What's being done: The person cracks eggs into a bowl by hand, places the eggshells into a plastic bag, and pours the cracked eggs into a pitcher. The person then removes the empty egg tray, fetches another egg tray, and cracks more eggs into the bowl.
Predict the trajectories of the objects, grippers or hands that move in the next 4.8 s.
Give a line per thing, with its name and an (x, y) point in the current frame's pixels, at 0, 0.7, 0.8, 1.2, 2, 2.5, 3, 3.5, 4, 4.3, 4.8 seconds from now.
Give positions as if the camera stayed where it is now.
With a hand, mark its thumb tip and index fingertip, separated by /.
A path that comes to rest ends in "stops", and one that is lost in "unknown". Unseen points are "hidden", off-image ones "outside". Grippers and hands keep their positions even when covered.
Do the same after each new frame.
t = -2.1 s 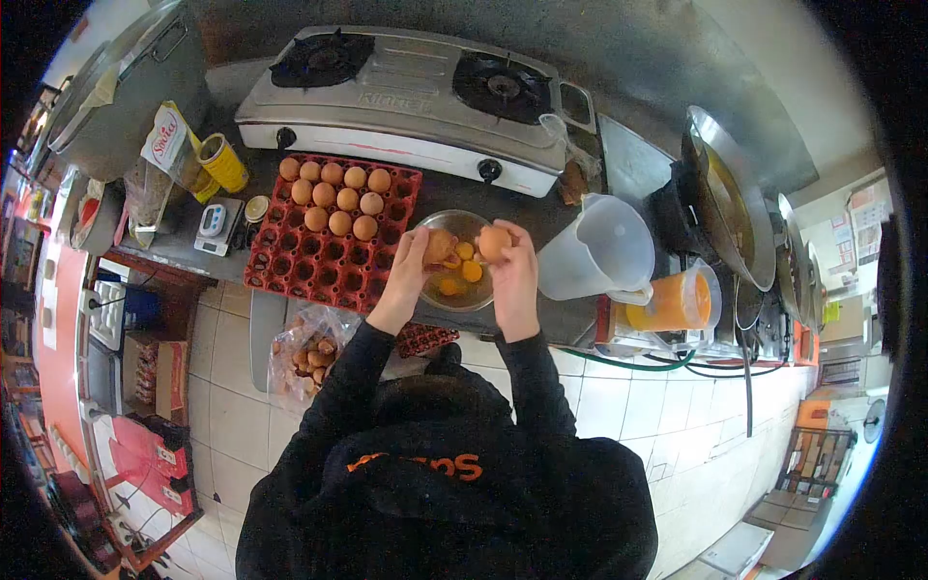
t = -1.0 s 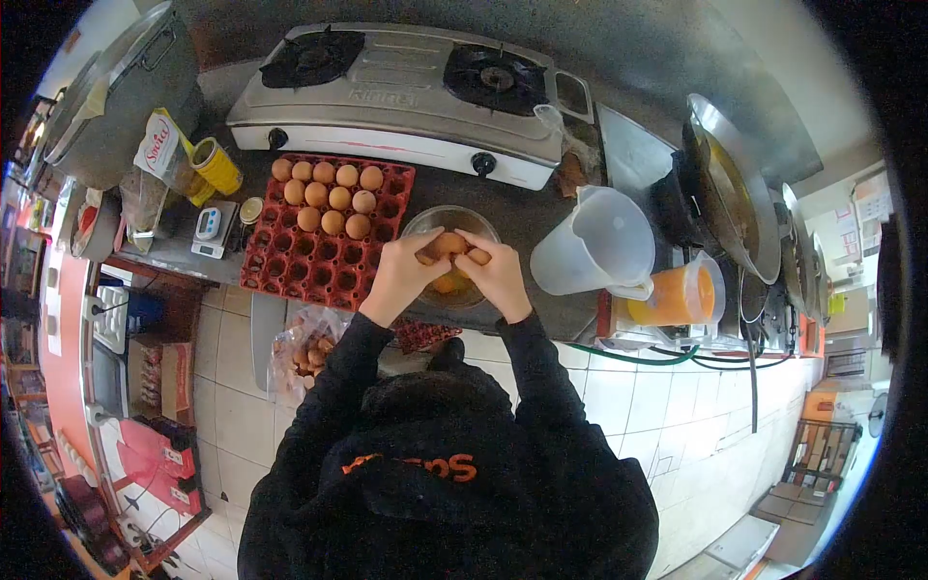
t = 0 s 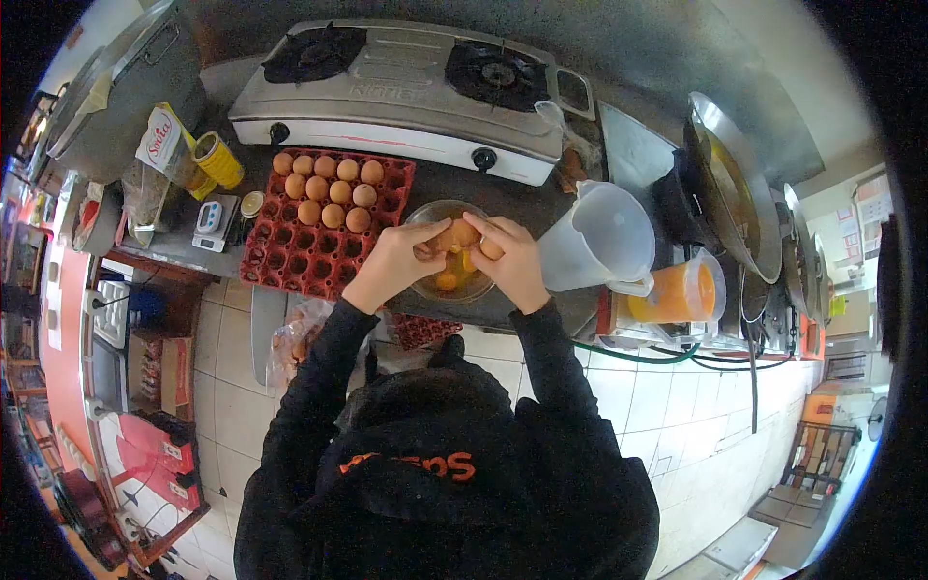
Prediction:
brown egg: (458, 233) (409, 251) (373, 280) (305, 361) hidden hidden hidden hidden hidden hidden hidden
brown egg: (490, 246) (481, 246) (478, 250) (434, 277) (344, 334) (485, 278) (440, 243) (472, 236) (470, 234) (472, 233) (456, 238)
brown egg: (283, 164) (283, 164) (283, 164) (283, 164) (281, 162) (291, 162) (361, 207) (440, 236) (433, 239) (425, 258) (422, 244)
left hand: (442, 259)/(449, 219) (412, 267)/(404, 232) (377, 295)/(364, 262) (314, 363)/(309, 362) (268, 171)/(264, 164) (291, 158)/(276, 153) (332, 193)/(356, 186) (417, 228)/(440, 222) (416, 226)/(437, 224) (431, 237)/(440, 228) (446, 251)/(443, 224)
right hand: (474, 250)/(469, 216) (464, 250)/(462, 215) (466, 250)/(466, 217) (329, 320)/(325, 298) (337, 347)/(323, 326) (489, 278)/(482, 264) (437, 252)/(449, 225) (452, 252)/(480, 219) (460, 246)/(478, 217) (488, 221)/(478, 222) (456, 254)/(457, 228)

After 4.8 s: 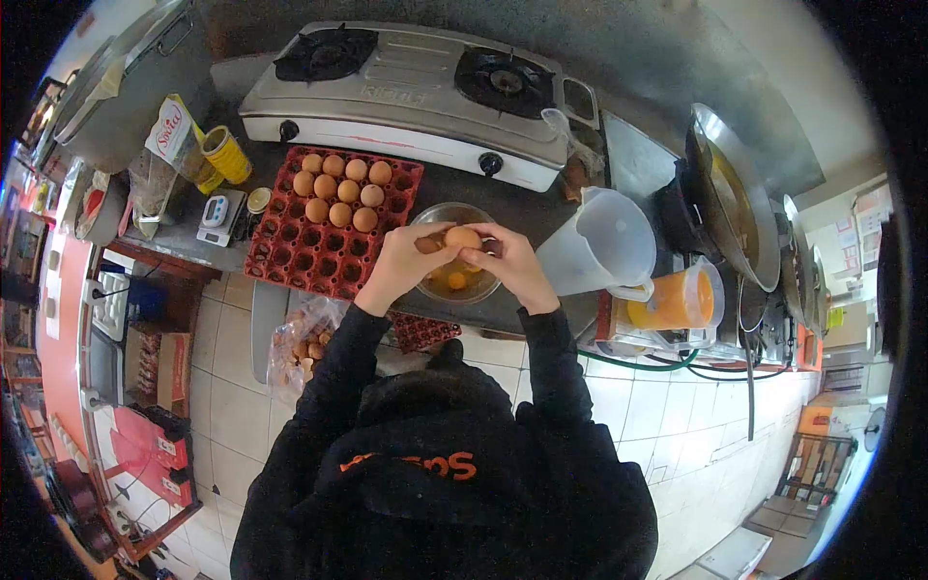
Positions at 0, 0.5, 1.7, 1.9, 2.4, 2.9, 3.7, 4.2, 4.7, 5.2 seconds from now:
brown egg: (463, 239) (462, 244) (458, 245) (452, 244) (429, 247) (289, 361) hidden hidden hidden hidden
brown egg: (428, 245) (436, 251) hidden hidden hidden (222, 379) (219, 345) (278, 263) (411, 231) (412, 246)
brown egg: (303, 183) (303, 183) (303, 183) (303, 183) (303, 183) (303, 183) (307, 174) (329, 195) (454, 228) (465, 223)
left hand: (453, 251)/(451, 225) (456, 259)/(453, 230) (439, 260)/(452, 227) (444, 258)/(451, 210) (348, 276)/(345, 249) (221, 372)/(226, 356) (217, 339)/(235, 324) (270, 257)/(294, 240) (400, 223)/(421, 213) (415, 228)/(427, 225)
right hand: (463, 255)/(464, 229) (464, 255)/(467, 232) (477, 260)/(460, 223) (467, 270)/(456, 222) (421, 265)/(427, 233) (302, 364)/(286, 350) (294, 182)/(295, 177) (324, 200)/(328, 176) (434, 248)/(459, 217) (481, 217)/(474, 218)

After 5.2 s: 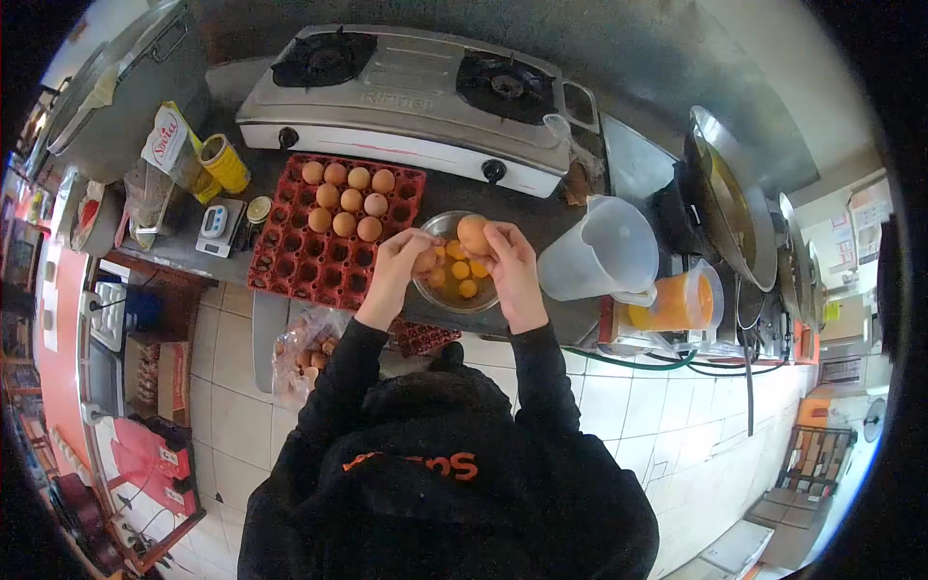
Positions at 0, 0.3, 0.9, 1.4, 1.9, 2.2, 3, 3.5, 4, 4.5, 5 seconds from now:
steel mixing bowl: (458, 261) (458, 261) (458, 261) (458, 261) (458, 261) (458, 261) (458, 261) (463, 261) (474, 270) (629, 308) (692, 272)
brown egg: (423, 260) (433, 243) (439, 246) (432, 249) (429, 246) (364, 289) (241, 379) (283, 313) (320, 293) (345, 282) (346, 285)
brown egg: (474, 233) (467, 238) (466, 238) (465, 240) (458, 246) (457, 250) (305, 365) hidden hidden hidden hidden
left hand: (424, 239)/(435, 236) (458, 252)/(457, 222) (461, 256)/(459, 223) (451, 257)/(456, 223) (443, 260)/(455, 229) (448, 268)/(437, 224) (242, 363)/(238, 351) (287, 296)/(285, 280) (324, 272)/(326, 258) (351, 260)/(353, 248) (353, 264)/(352, 250)
right hand: (490, 229)/(483, 229) (479, 232)/(475, 232) (468, 253)/(474, 227) (474, 261)/(474, 223) (483, 265)/(465, 226) (462, 270)/(459, 237) (312, 376)/(300, 360) (503, 268)/(512, 273) (526, 278)/(533, 290) (686, 318)/(683, 325) (740, 288)/(739, 300)

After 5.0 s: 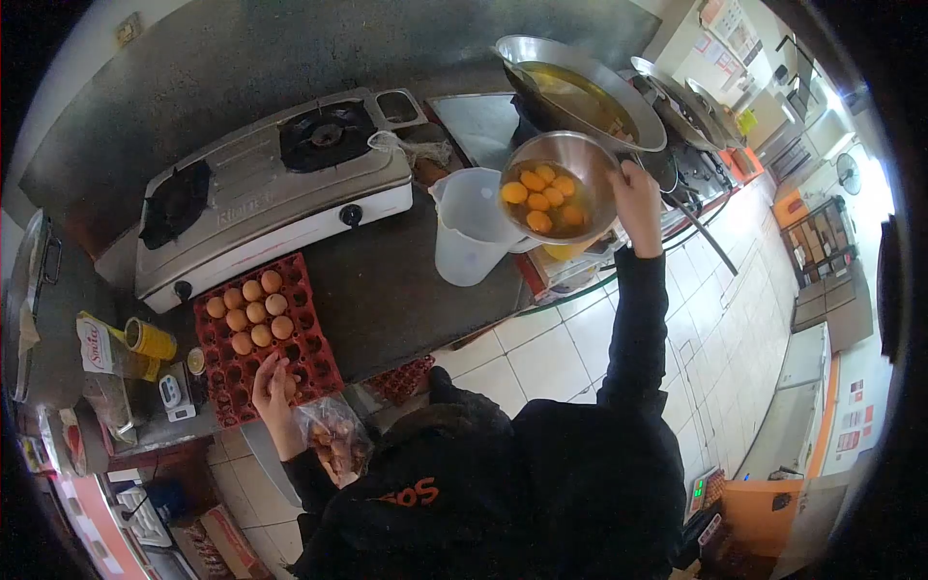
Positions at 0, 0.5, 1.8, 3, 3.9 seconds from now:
steel mixing bowl: (560, 187) (555, 174) (527, 171) (376, 300) (365, 299)
brown egg: (284, 384) (287, 385) (283, 389) (250, 423) (251, 453)
left hand: (278, 365)/(273, 354) (278, 366)/(276, 354) (263, 376)/(268, 360) (233, 430)/(241, 408) (236, 460)/(242, 438)
right hand: (614, 169)/(622, 179) (597, 147)/(606, 155) (574, 187)/(579, 192) (410, 297)/(416, 311) (241, 350)/(232, 342)

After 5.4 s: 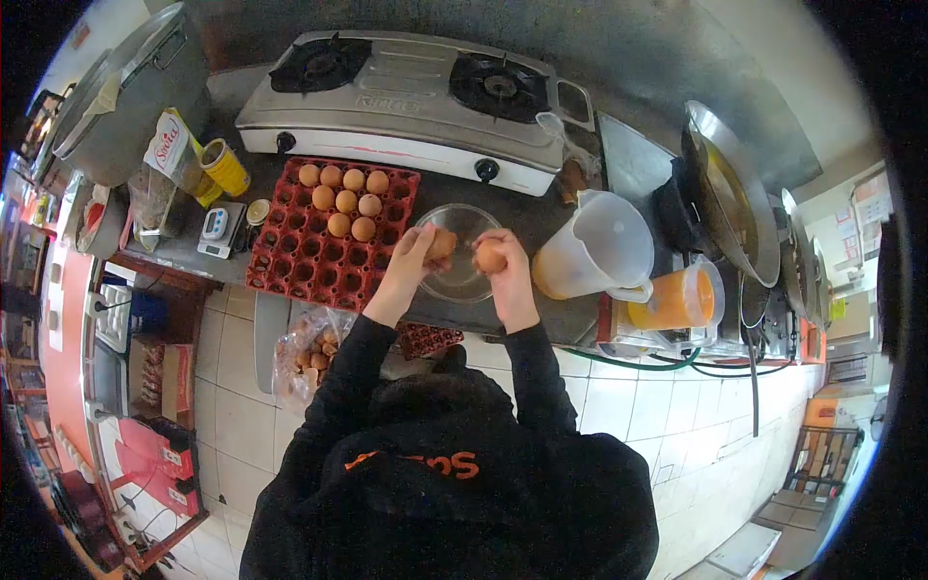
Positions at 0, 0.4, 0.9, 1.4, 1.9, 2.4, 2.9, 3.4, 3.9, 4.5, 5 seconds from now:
brown egg: (441, 244) (455, 241) (454, 244) (458, 242) (461, 243) (461, 239) (416, 247) (305, 349) hidden hidden hidden
brown egg: (490, 257) (487, 250) (480, 254) (482, 254) (489, 257) (488, 256) (457, 252) (397, 280) (462, 267) (515, 266) (478, 237)
brown egg: (309, 174) (309, 174) (309, 174) (309, 174) (309, 174) (309, 174) (309, 174) (309, 174) (309, 174) (308, 172) (429, 237)
left hand: (429, 226)/(439, 229) (451, 234)/(449, 230) (454, 259)/(455, 228) (455, 261)/(458, 224) (446, 255)/(465, 227) (442, 255)/(458, 225) (415, 259)/(409, 237) (312, 354)/(300, 341) (290, 252)/(281, 239) (318, 172)/(305, 167) (414, 223)/(440, 222)
right hand: (497, 246)/(483, 235) (464, 250)/(465, 235) (463, 257)/(464, 226) (464, 257)/(462, 221) (475, 264)/(470, 225) (478, 262)/(479, 227) (427, 252)/(435, 236) (365, 290)/(368, 257) (464, 256)/(450, 232) (514, 268)/(517, 251) (470, 251)/(490, 220)

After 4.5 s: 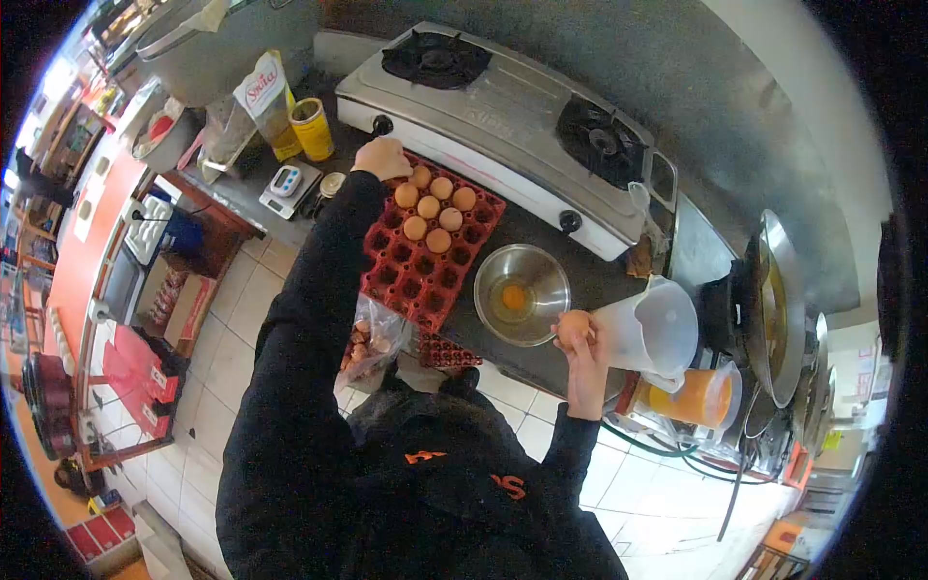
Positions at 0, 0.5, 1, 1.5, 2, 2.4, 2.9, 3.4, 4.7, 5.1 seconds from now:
brown egg: (574, 326) (556, 293) (570, 306) (552, 296) (540, 289) (538, 287) (534, 287) (529, 284) (534, 285) (547, 288)
brown egg: (399, 164) (507, 274) (528, 287) (509, 294) (511, 285) (510, 288) (509, 290) (507, 289) hidden (458, 293)
left hand: (409, 167)/(396, 158) (497, 256)/(519, 262) (517, 271)/(533, 279) (520, 280)/(522, 277) (532, 297)/(534, 270) (527, 299)/(536, 270) (526, 301)/(531, 271) (525, 297)/(527, 269) (515, 294)/(546, 256) (477, 298)/(469, 249)
right hand: (575, 330)/(580, 313) (545, 304)/(572, 280) (552, 311)/(589, 291) (563, 293)/(557, 287) (541, 302)/(547, 277) (535, 303)/(545, 272) (532, 299)/(542, 274) (532, 294)/(539, 270) (541, 310)/(545, 274) (533, 295)/(553, 275)

